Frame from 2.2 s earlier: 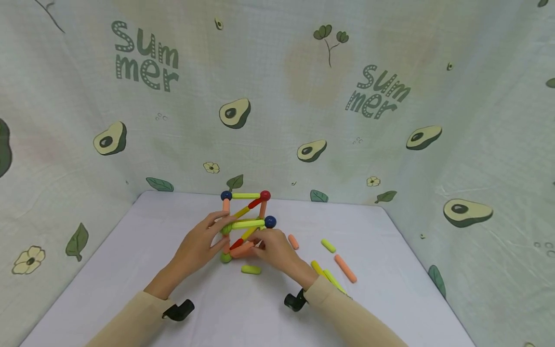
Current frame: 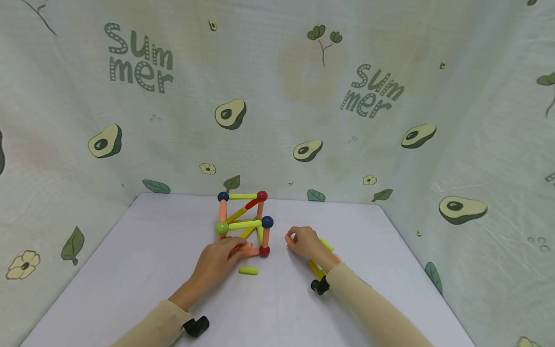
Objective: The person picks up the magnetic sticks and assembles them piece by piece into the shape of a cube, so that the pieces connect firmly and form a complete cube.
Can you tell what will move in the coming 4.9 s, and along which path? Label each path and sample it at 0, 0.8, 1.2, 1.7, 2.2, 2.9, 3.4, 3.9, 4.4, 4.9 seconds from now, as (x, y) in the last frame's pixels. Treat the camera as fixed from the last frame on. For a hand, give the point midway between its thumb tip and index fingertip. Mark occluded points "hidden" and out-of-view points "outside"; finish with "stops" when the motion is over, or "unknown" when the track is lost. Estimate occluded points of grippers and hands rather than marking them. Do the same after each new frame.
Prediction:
short orange magnetic stick: (290, 241) (271, 244) (260, 245) (258, 244) (258, 240) (255, 235) stops
left hand: (246, 252) (246, 253) (246, 252) (250, 251) (253, 248) (249, 242) (248, 241) (244, 244) (238, 229) (229, 231)
right hand: (288, 243) (271, 249) (262, 249) (258, 247) (269, 231) (262, 230) (260, 229) (261, 230) (261, 232) (270, 209)

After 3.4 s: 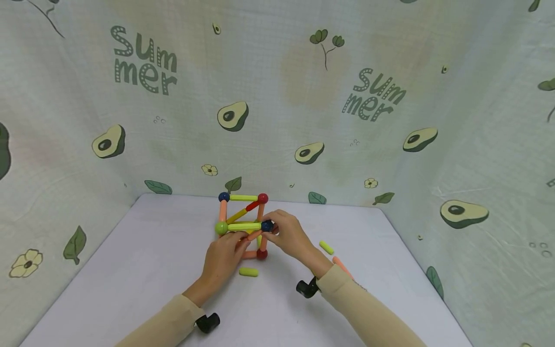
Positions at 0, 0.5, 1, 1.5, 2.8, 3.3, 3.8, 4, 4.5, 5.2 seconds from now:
magnetic stick-and-ball cube frame: (245, 227) (244, 227) (244, 228) (244, 228) (257, 230) (261, 232) stops
long yellow magnetic stick: (320, 277) (320, 277) (320, 277) (320, 277) (320, 277) (320, 277) (320, 277) (320, 277) (318, 275) (292, 240)
left hand: (248, 242) (244, 245) (239, 230) (230, 233) (232, 217) (244, 220) (248, 241) (244, 238) stops
right hand: (261, 231) (262, 231) (262, 234) (271, 210) (283, 222) (287, 231) (288, 232) (300, 242) (317, 279) (292, 247)

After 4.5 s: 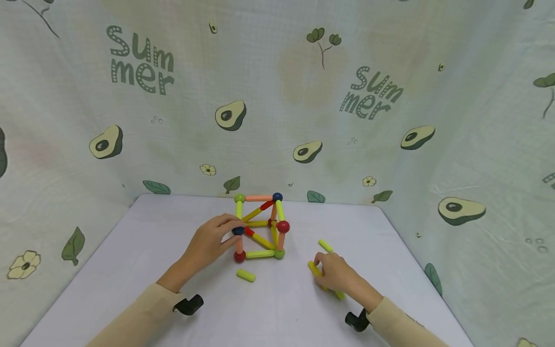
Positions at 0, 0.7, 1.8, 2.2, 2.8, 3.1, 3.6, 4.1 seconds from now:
long yellow magnetic stick: (317, 274) (291, 239) (262, 228) stops
right hand: (316, 278) (290, 246) (262, 232) (267, 232) (273, 240) (275, 252) (273, 269) (316, 260)

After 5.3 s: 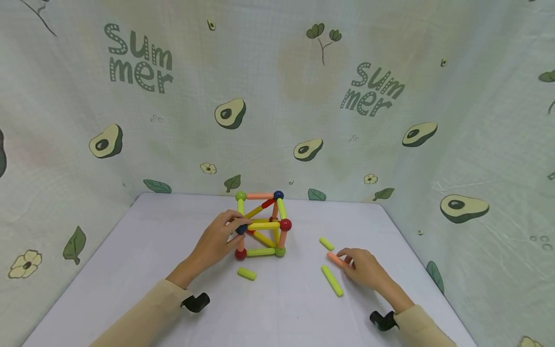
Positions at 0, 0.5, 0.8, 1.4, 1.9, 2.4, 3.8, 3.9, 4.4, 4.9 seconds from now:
long orange magnetic stick: (340, 263) (334, 259) (317, 257) (281, 254) (274, 250) (265, 248) (256, 247) stops
left hand: (247, 233) (247, 234) (247, 233) (246, 232) (237, 234) (241, 247) (250, 256) stops
right hand: (344, 264) (336, 261) (318, 261) (280, 258) (273, 257) (264, 254) (263, 253) (264, 255) (248, 282) (254, 283)

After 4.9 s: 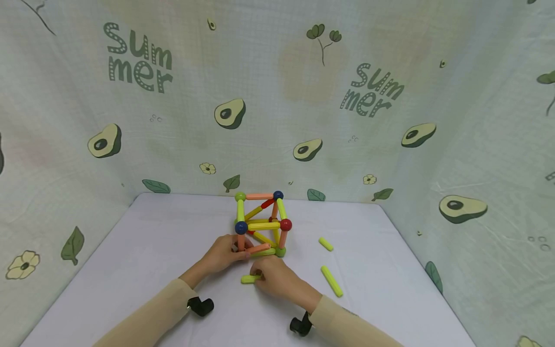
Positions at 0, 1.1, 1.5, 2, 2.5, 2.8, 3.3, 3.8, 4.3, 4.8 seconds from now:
short lime-green magnetic stick: (251, 279) (285, 247) (281, 245) (277, 246) (277, 245) (276, 242) (274, 237) stops
left hand: (252, 254) (262, 255) (266, 253) (267, 253) (271, 251) (270, 249) (269, 245) (267, 243) (263, 245) (251, 234)
right hand: (253, 283) (288, 251) (285, 249) (281, 250) (280, 249) (285, 238) (282, 232) stops

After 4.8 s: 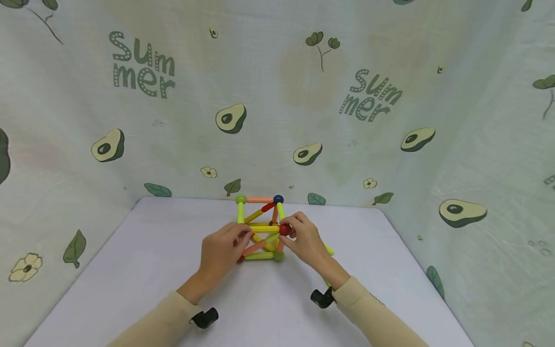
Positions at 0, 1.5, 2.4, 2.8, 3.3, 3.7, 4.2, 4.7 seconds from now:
magnetic stick-and-ball cube frame: (261, 229) (260, 234) (263, 241) stops
long orange magnetic stick: hidden (239, 240) (247, 257) stops
long yellow magnetic stick: (264, 229) (273, 232) (286, 232) stops
long lime-green magnetic stick: (332, 285) (332, 285) (332, 285) (330, 285) (321, 242) (289, 222) (264, 223) (256, 226)
left hand: (251, 236) (236, 211) (238, 233) stops
right hand: (281, 234) (290, 228) (313, 246) (330, 290) (321, 250) (291, 228) (266, 229) (257, 230)

